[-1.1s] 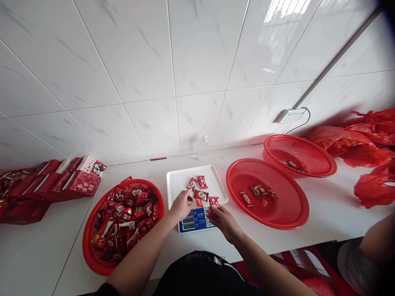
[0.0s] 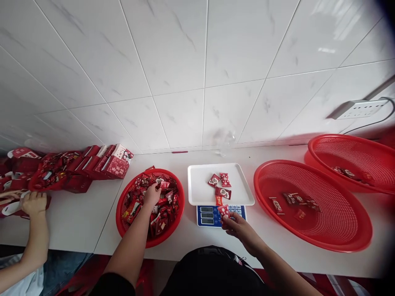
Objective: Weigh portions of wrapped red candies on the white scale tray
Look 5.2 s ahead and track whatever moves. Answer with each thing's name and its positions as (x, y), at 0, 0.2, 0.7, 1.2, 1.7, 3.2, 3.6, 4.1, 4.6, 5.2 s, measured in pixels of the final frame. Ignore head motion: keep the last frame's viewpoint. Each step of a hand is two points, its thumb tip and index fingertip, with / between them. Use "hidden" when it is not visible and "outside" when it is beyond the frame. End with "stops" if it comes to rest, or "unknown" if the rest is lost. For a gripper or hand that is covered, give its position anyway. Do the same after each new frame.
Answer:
red plastic colander basket: (312, 205) (312, 205) (312, 205) (312, 205) (312, 205) (312, 205) (312, 205) (326, 181) (368, 155) (368, 155)
red plastic colander basket: (355, 164) (355, 164) (355, 164) (355, 164) (355, 164) (355, 164) (355, 164) (355, 164) (355, 164) (325, 194)
red floral candy: (223, 211) (224, 212) (227, 210) (210, 212) (196, 220) (198, 223) (207, 223) (203, 227) (200, 223) (202, 223)
red patterned candy: hidden (166, 186) (206, 185) (203, 204) (191, 211) (193, 215) (201, 215) (199, 218) stops
left hand: (161, 188)/(160, 186) (163, 186)/(163, 187) (204, 182)/(202, 181) (210, 205)/(212, 203) (198, 211)/(199, 209) (202, 216)/(202, 216) (210, 218)/(210, 217) (208, 220)/(207, 219) stops
right hand: (223, 214)/(224, 218) (225, 216)/(225, 220) (229, 215)/(228, 218) (217, 213)/(214, 206) (222, 199)/(219, 193) (243, 190)/(240, 187) (279, 217)/(278, 216) (270, 191)/(272, 182) (304, 192)/(324, 178) (303, 225)/(295, 223)

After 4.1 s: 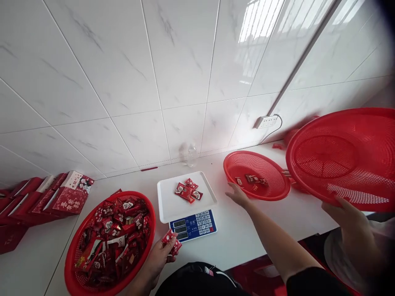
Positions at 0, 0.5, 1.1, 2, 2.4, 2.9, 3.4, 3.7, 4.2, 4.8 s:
red plastic colander basket: (257, 175) (270, 156) stops
red plastic colander basket: (346, 160) (346, 160) (258, 187) (248, 189) stops
red candy with white emblem: (180, 189) (180, 189) (180, 189) (180, 189) (180, 189) (174, 186) (188, 184) (232, 182) (249, 189) (249, 189)
red floral candy: (191, 184) (191, 184) (191, 184) (187, 184) (229, 177) (228, 188) stops
small orange-red candy: (191, 200) (191, 200) (191, 200) (191, 200) (191, 200) (182, 189) hidden hidden hidden hidden
red floral candy: (173, 244) (170, 241) (172, 242) (164, 242) (165, 240) (162, 241) (161, 239) (148, 228) (134, 222) hidden
red patterned candy: (169, 237) (165, 236) (168, 235) (160, 237) (161, 234) (159, 236) (158, 235) (147, 224) (142, 221) hidden
left hand: (176, 236)/(178, 234) (173, 235)/(175, 234) (175, 234)/(178, 234) (167, 235)/(170, 235) (167, 232)/(171, 232) (164, 234)/(167, 233) (162, 233)/(165, 233) (152, 227)/(153, 226) (135, 227)/(131, 218) (127, 214)/(126, 208)
right hand: (227, 191)/(228, 184) (246, 187)/(254, 174) (253, 214)/(248, 215) (185, 190)/(185, 185) (221, 175)/(225, 171) (175, 193)/(176, 185) (186, 184)/(188, 186) (228, 181)/(232, 178) (202, 205)/(201, 198) (198, 215)/(195, 211)

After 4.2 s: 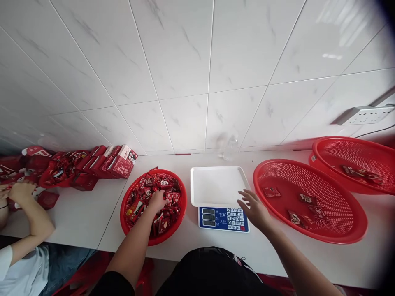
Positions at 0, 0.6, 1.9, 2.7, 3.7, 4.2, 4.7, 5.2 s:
large red candy packet: hidden (165, 186) (228, 187) stops
red candy with white emblem: hidden hidden hidden (190, 197) (212, 191) stops
bunch of red floral candies: hidden hidden hidden (187, 190) (228, 214) (228, 220) (233, 220) (235, 223)
left hand: (169, 200)/(165, 192) (165, 188)/(164, 182) (176, 202)/(172, 188) (194, 197)/(192, 193) (227, 208)/(227, 208) (199, 206)/(200, 203) (178, 209)/(180, 196) (167, 200)/(170, 189)
right hand: (239, 200)/(238, 193) (234, 209)/(230, 204) (233, 223)/(228, 216) (229, 223)/(224, 216) (233, 219)/(224, 215) (232, 215)/(223, 216) (236, 215)/(228, 215) (237, 218)/(230, 217)

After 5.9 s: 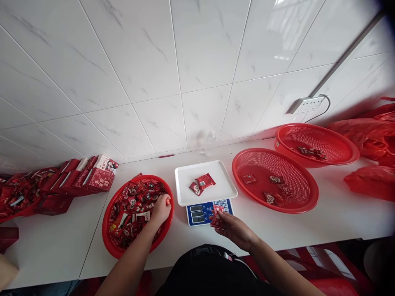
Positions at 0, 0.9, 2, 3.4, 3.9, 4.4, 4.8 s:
small orange-red candy: (168, 201) (197, 180) (198, 177) stops
dark red candy with white emblem: hidden hidden hidden hidden (162, 193) (216, 185) (216, 185)
red floral candy: hidden hidden hidden hidden hidden (199, 190) (171, 202)
left hand: (168, 204)/(172, 201) (199, 188)/(200, 179) (165, 209)/(162, 195) (159, 202)/(159, 196) (161, 196)/(162, 191) (200, 186)/(199, 181) (169, 198)/(170, 196)

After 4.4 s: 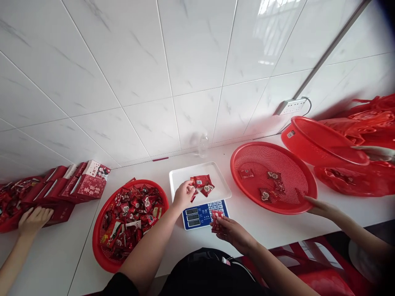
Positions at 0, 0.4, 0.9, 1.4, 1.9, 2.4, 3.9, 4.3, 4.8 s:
red plastic colander basket: (324, 144) (324, 144) (324, 144) (324, 144) (277, 176) (271, 188) stops
large red candy packet: (202, 181) (202, 181) (202, 181) (202, 181) (202, 181) (202, 181) (254, 180) (267, 186) (267, 186)
bunch of red floral candies: (217, 221) (215, 221) (211, 221) (207, 221) (175, 227) (172, 229) (175, 231) stops
red floral candy: (193, 194) (165, 209) (160, 206) (192, 194) stops
left hand: (194, 189)/(193, 184) (163, 204)/(165, 201) (163, 206)/(160, 202) (199, 208)/(200, 206) (178, 214)/(181, 217) (174, 217)/(177, 218) (178, 220)/(180, 223) stops
right hand: (216, 216)/(214, 219) (214, 216)/(212, 220) (210, 216)/(209, 220) (206, 223)/(202, 216) (253, 195)/(257, 185) (213, 196)/(217, 181) (240, 175)/(239, 172) (217, 195)/(214, 189) (200, 201)/(200, 198)

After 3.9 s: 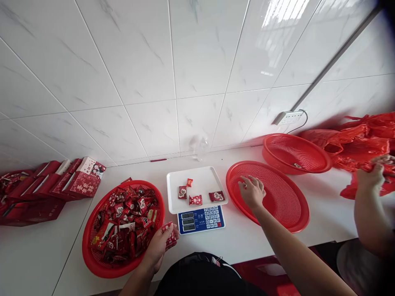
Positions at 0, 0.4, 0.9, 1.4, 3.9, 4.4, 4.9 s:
large red candy packet: (252, 187) (265, 195) stops
dark red candy with white emblem: (217, 196) (213, 197) hidden hidden (269, 214) stops
red floral candy: (196, 200) (196, 200) (192, 202) (239, 183) (255, 198) stops
square red candy packet: hidden hidden hidden hidden hidden (135, 202) (198, 190)
bunch of dark red candies: hidden hidden hidden hidden (143, 202) (132, 204) (180, 197)
left hand: (174, 224)/(176, 227) (176, 224)/(178, 227) (173, 225)/(176, 228) (169, 223)/(172, 225) (142, 206)/(144, 205) (141, 198)/(142, 200) (181, 192)/(179, 194)
right hand: (238, 182)/(237, 179) (214, 200)/(211, 194) (196, 205)/(196, 202) (237, 188)/(240, 186) unknown

